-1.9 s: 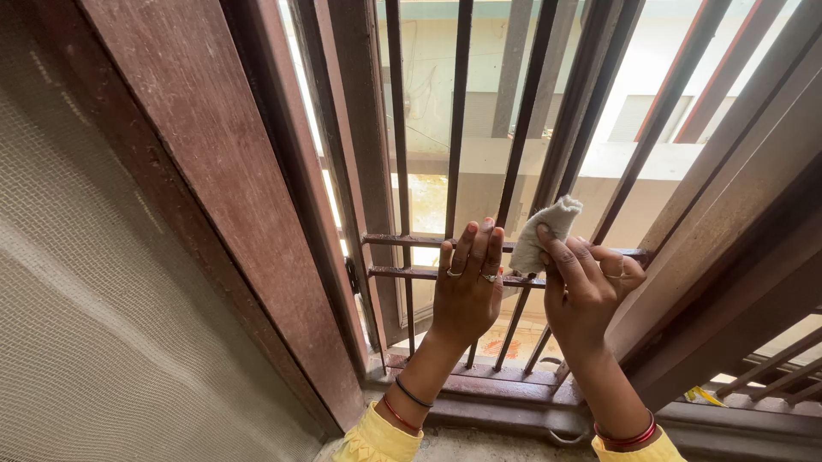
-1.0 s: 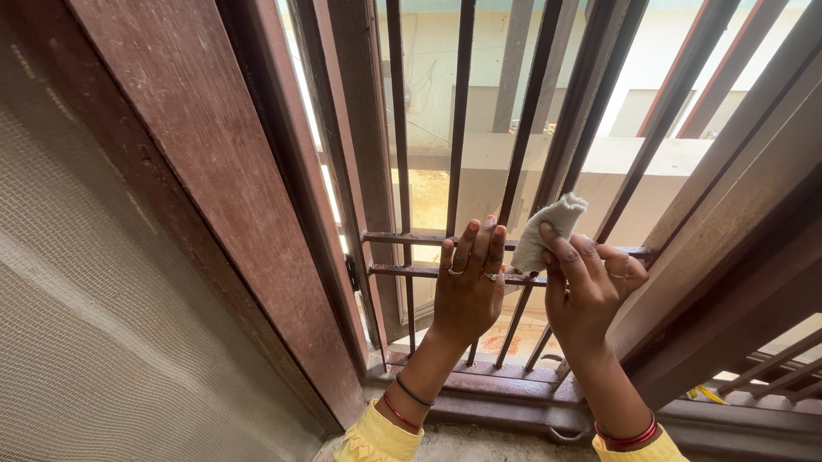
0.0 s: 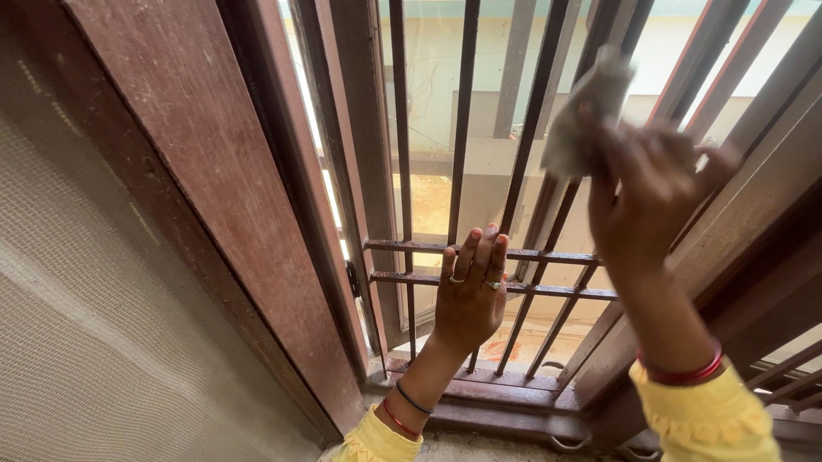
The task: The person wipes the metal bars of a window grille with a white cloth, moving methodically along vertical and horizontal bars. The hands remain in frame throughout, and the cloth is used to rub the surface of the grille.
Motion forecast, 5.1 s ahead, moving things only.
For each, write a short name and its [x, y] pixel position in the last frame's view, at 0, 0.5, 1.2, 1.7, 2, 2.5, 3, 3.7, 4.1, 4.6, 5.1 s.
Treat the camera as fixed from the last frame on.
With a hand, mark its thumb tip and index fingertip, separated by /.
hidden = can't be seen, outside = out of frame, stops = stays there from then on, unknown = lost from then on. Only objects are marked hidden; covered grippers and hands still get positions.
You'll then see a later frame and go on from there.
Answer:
white cloth: [586, 113] [603, 60] [548, 224] [604, 56] [605, 63] [547, 214] [530, 255] [530, 149] [567, 11] [574, 32] [536, 151]
left hand: [500, 278]/[499, 238] [501, 275]/[503, 235] [515, 233]/[511, 193] [512, 244]/[500, 194] [522, 250]/[504, 195] [526, 251]/[502, 196] [536, 276]/[525, 267] [537, 181]/[531, 165] [564, 19]/[584, 20] [563, 43]/[573, 39] [535, 176]/[534, 167]
right hand: [611, 141]/[597, 130] [607, 80]/[613, 98] [553, 248]/[559, 236] [623, 52]/[617, 43] [609, 77]/[604, 77] [554, 219]/[549, 222] [543, 281]/[567, 260] [552, 230]/[552, 224] [551, 232]/[551, 226] [563, 224]/[596, 191] [556, 225]/[576, 196]

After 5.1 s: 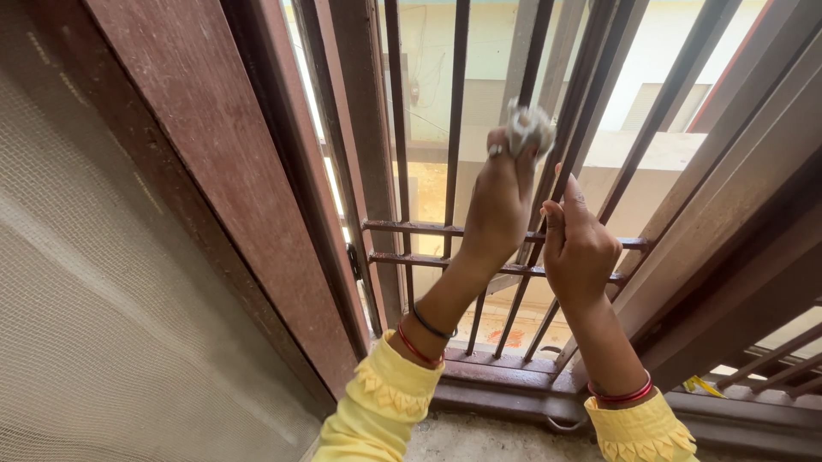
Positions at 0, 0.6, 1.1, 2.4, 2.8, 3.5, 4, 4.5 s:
white cloth: [528, 128] [400, 228] [446, 133] [447, 197] [406, 183] [394, 131] [386, 95] [412, 216]
left hand: [527, 152]/[526, 144] [419, 243]/[403, 212] [468, 150]/[462, 137] [457, 218]/[456, 194] [412, 198]/[393, 164] [419, 3]/outside [418, 125]/[412, 111] [429, 234]/[423, 213]

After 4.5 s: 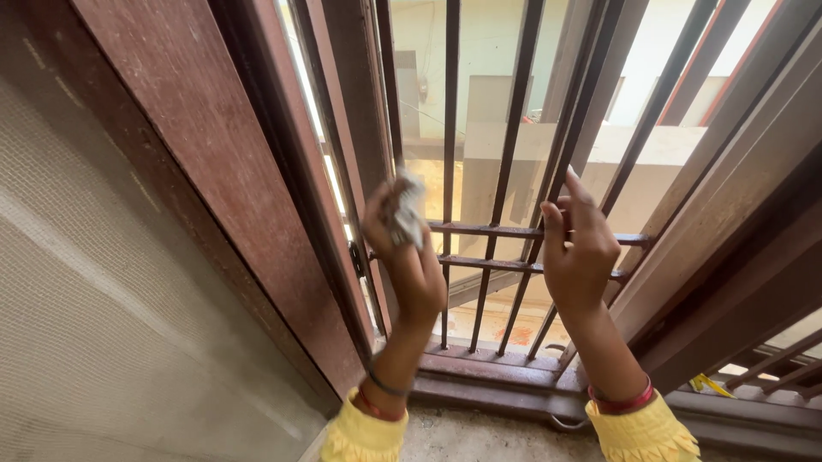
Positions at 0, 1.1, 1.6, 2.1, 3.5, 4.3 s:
white cloth: [405, 209] [616, 170] [675, 35] [610, 178] [579, 98] [542, 202]
left hand: [422, 227]/[415, 207] [488, 184]/[436, 137] [499, 196]/[436, 143] [497, 198]/[442, 139] [492, 218]/[436, 143] [490, 209]/[435, 152]
right hand: [546, 206]/[568, 181] [603, 168]/[632, 153] [686, 31]/[706, 23] [595, 174]/[620, 183] [580, 99]/[600, 73] [530, 200]/[553, 205]

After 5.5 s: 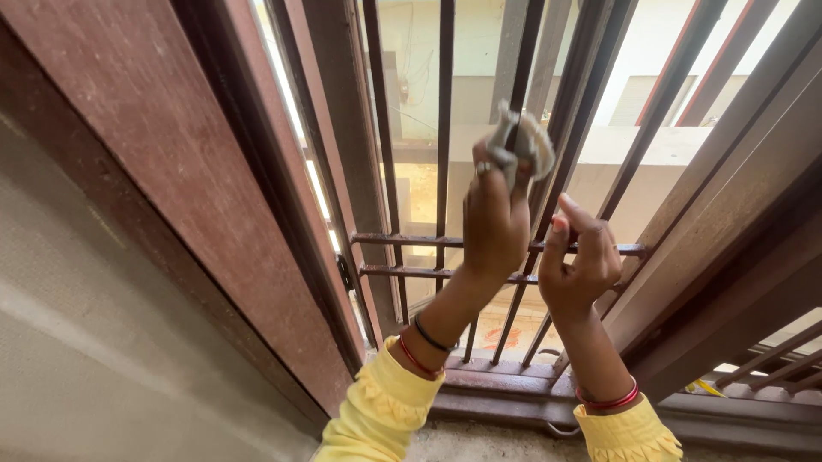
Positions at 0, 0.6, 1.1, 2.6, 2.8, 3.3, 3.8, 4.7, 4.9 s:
white cloth: [519, 144] [546, 35] [514, 160] [462, 7] [462, 34] [448, 180] [358, 194] [383, 11] [384, 30]
left hand: [522, 171]/[505, 141] [546, 68]/[536, 48] [513, 187]/[510, 178] [469, 9]/[454, 2] [468, 70]/[457, 64] [457, 200]/[442, 184] [401, 227]/[370, 200] [389, 18]/[383, 10] [389, 45]/[384, 27]
right hand: [564, 215]/[566, 202] [548, 221]/[553, 209] [546, 222]/[546, 210] [547, 225]/[538, 215] [546, 224]/[536, 216] [547, 225]/[536, 219] [546, 228]/[535, 220] [542, 229]/[530, 226] [543, 230]/[530, 225]

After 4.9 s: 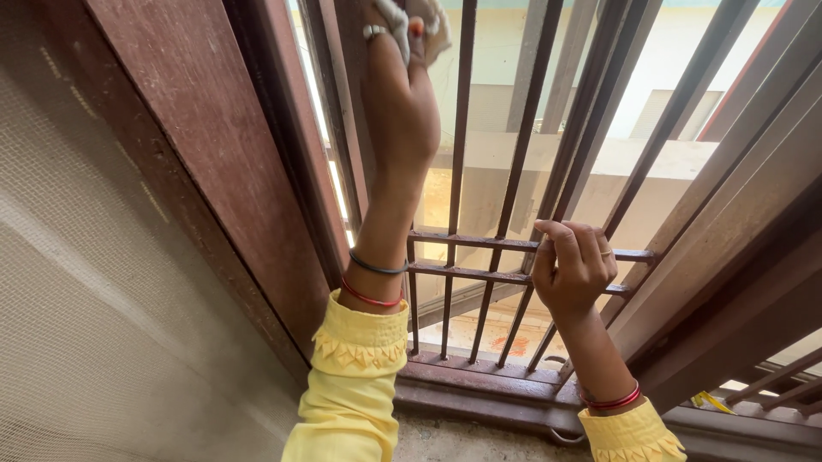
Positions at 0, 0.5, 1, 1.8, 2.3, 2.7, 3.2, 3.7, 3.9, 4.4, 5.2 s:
white cloth: [414, 28] [416, 160] [478, 259] [589, 295] [672, 207] [699, 139] [762, 27] [690, 165] [648, 222] [621, 315] [635, 189]
left hand: [417, 43]/[413, 25] [423, 178]/[414, 165] [469, 274]/[466, 265] [534, 319]/[526, 288] [495, 277]/[498, 263] [504, 288]/[502, 265] [504, 288]/[502, 265] [501, 285]/[502, 263] [500, 284]/[503, 263] [614, 315]/[630, 284] [605, 231]/[614, 178]
right hand: [556, 228]/[544, 223] [558, 229]/[544, 225] [550, 267]/[560, 246] [593, 298]/[616, 291] [658, 206]/[716, 186] [715, 144]/[758, 115] [764, 47]/[787, 26] [694, 161]/[743, 136] [651, 211]/[695, 202] [622, 314]/[630, 292] [642, 194]/[675, 195]

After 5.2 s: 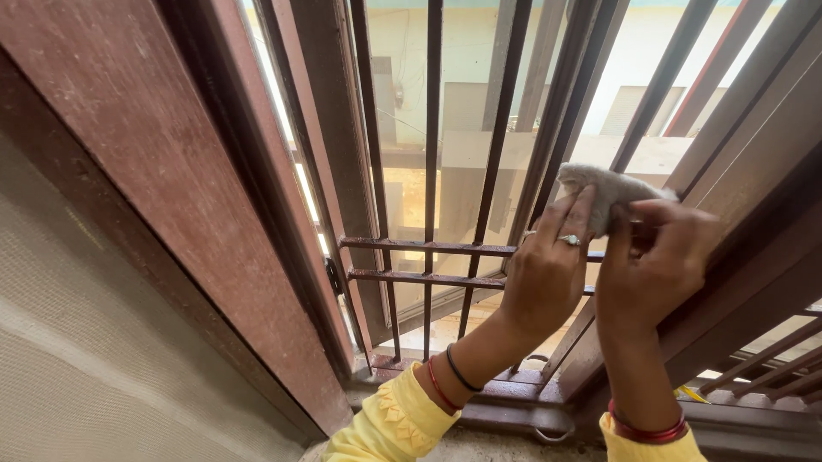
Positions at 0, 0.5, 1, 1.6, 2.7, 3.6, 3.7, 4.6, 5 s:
white cloth: [606, 195] [647, 96] [643, 91] [596, 209] [564, 181] [609, 45] [593, 81] [410, 221] [509, 194]
left hand: [578, 238]/[584, 184] [645, 188]/[629, 101] [683, 185]/[642, 125] [614, 274]/[576, 211] [566, 187]/[548, 154] [601, 55]/[593, 29] [588, 95]/[582, 68] [444, 265]/[429, 235] [494, 185]/[489, 163]
right hand: [613, 200]/[646, 200] [640, 136]/[656, 109] [640, 118]/[651, 114] [605, 236]/[610, 235] [575, 245]/[575, 240] [569, 245]/[567, 236] [569, 246]/[567, 238] [567, 247]/[566, 246] [566, 250]/[566, 251]

